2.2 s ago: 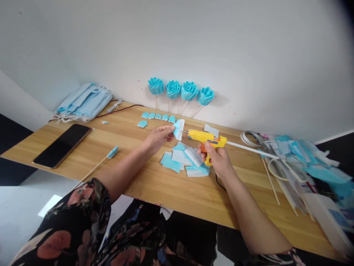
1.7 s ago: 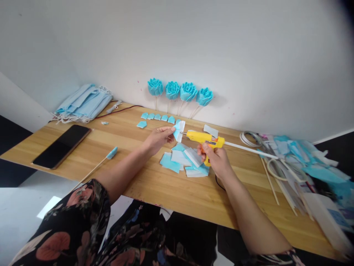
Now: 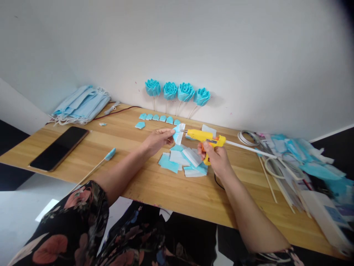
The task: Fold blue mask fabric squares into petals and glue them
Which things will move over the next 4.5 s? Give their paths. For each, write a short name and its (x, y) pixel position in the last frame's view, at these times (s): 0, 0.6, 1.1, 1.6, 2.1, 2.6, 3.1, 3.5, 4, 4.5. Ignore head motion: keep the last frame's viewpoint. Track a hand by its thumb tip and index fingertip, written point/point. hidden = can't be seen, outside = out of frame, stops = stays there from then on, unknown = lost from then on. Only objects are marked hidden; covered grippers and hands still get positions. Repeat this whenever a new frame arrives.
yellow hot glue gun: (207, 137) (208, 137) (207, 137) (207, 137) (209, 138) (205, 139) (204, 139) (203, 141) (208, 138) (236, 152)
blue and white mask fabric piece: (179, 134) (178, 133) (178, 133) (178, 133) (176, 130) (176, 130) (176, 130) (176, 130) (176, 129) (174, 128)
left hand: (176, 131)/(174, 137) (176, 131)/(174, 136) (176, 131)/(174, 136) (175, 131)/(174, 135) (173, 128)/(173, 133) (174, 128)/(173, 133) (174, 129)/(173, 133) (174, 129)/(173, 134) (174, 128)/(172, 132) (173, 127)/(170, 131)
right hand: (203, 141)/(199, 149) (204, 140)/(200, 149) (203, 141)/(200, 150) (202, 142)/(200, 150) (203, 143)/(201, 152) (200, 145)/(199, 153) (199, 145)/(200, 154) (197, 147)/(200, 154) (203, 143)/(198, 146) (228, 155)/(231, 154)

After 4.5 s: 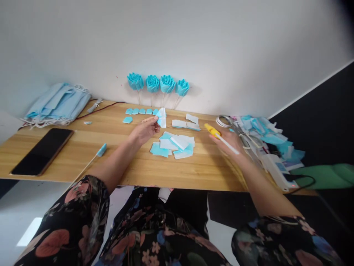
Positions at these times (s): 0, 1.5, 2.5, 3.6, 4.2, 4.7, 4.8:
yellow hot glue gun: (214, 132) (224, 143) stops
left hand: (159, 117)/(158, 121) (163, 116)/(160, 127) (166, 119)/(161, 127) stops
right hand: (209, 136)/(212, 135) (163, 119)/(165, 123) (169, 120)/(171, 125) (169, 121)/(170, 116) (174, 118)/(172, 116) (169, 121)/(167, 120) (167, 122)/(167, 122)

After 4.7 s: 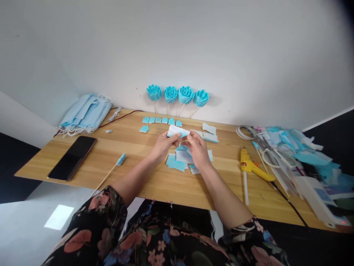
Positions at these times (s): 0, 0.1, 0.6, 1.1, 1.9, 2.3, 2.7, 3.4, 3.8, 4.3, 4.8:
blue and white mask fabric piece: (178, 132) (178, 132) (180, 134) (180, 133) (188, 130) (186, 131) (185, 132) stops
right hand: (188, 135)/(185, 134) (185, 136)/(185, 136) (184, 137)/(186, 136) (184, 136)/(185, 131) (192, 133)/(192, 135) (189, 134)/(190, 137) (187, 135)/(188, 139) (188, 135)/(188, 137) (187, 135)/(187, 138) stops

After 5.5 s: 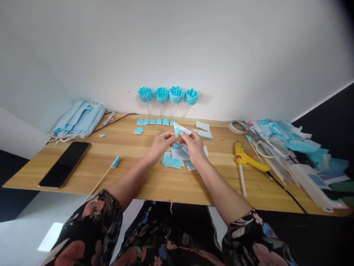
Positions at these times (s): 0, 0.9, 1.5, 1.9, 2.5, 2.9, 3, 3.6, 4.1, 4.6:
blue and white mask fabric piece: (181, 130) (173, 126) (179, 128) (180, 129) (177, 132) stops
left hand: (181, 135)/(176, 141) (173, 130)/(169, 137) (178, 133)/(175, 139) (179, 133)/(177, 135) (173, 128)/(170, 133) (177, 132)/(173, 135) (177, 133)/(173, 136) (175, 132)/(171, 137) (173, 129)/(171, 135) (177, 133)/(172, 137)
right hand: (180, 131)/(182, 135) (193, 125)/(188, 135) (178, 133)/(178, 132) stops

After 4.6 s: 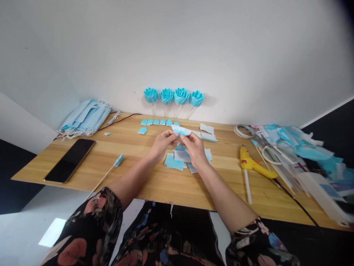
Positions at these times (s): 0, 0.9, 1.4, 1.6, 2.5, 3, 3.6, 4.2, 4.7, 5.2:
blue and white mask fabric piece: (181, 131) (180, 129) (181, 129) (179, 129) (185, 142) (186, 142) (181, 142) stops
left hand: (181, 134)/(176, 138) (182, 134)/(175, 140) (180, 132)/(176, 139) (180, 133)/(176, 140) (188, 146)/(180, 149) (188, 140)/(184, 145) (184, 139)/(179, 144) (186, 142)/(180, 147) (186, 141)/(181, 147) (183, 139)/(181, 144)
right hand: (181, 135)/(181, 136) (184, 132)/(183, 134) (185, 132)/(186, 138) (183, 133)/(184, 138) (186, 133)/(184, 129) (187, 132)/(187, 129) (192, 125)/(188, 125) (184, 137)/(184, 138) (187, 137)/(185, 138) (187, 138)/(184, 140)

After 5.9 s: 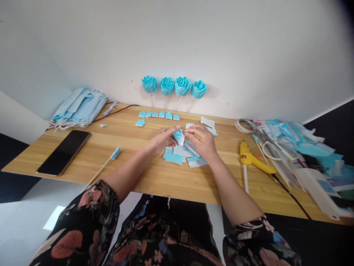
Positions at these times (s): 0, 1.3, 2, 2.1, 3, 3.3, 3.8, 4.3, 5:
right hand: (185, 133)/(182, 133) (185, 131)/(184, 126) (185, 132)/(184, 125) (186, 131)/(185, 124) (180, 137)/(177, 136) (180, 136)/(180, 135) (181, 135)/(185, 122) stops

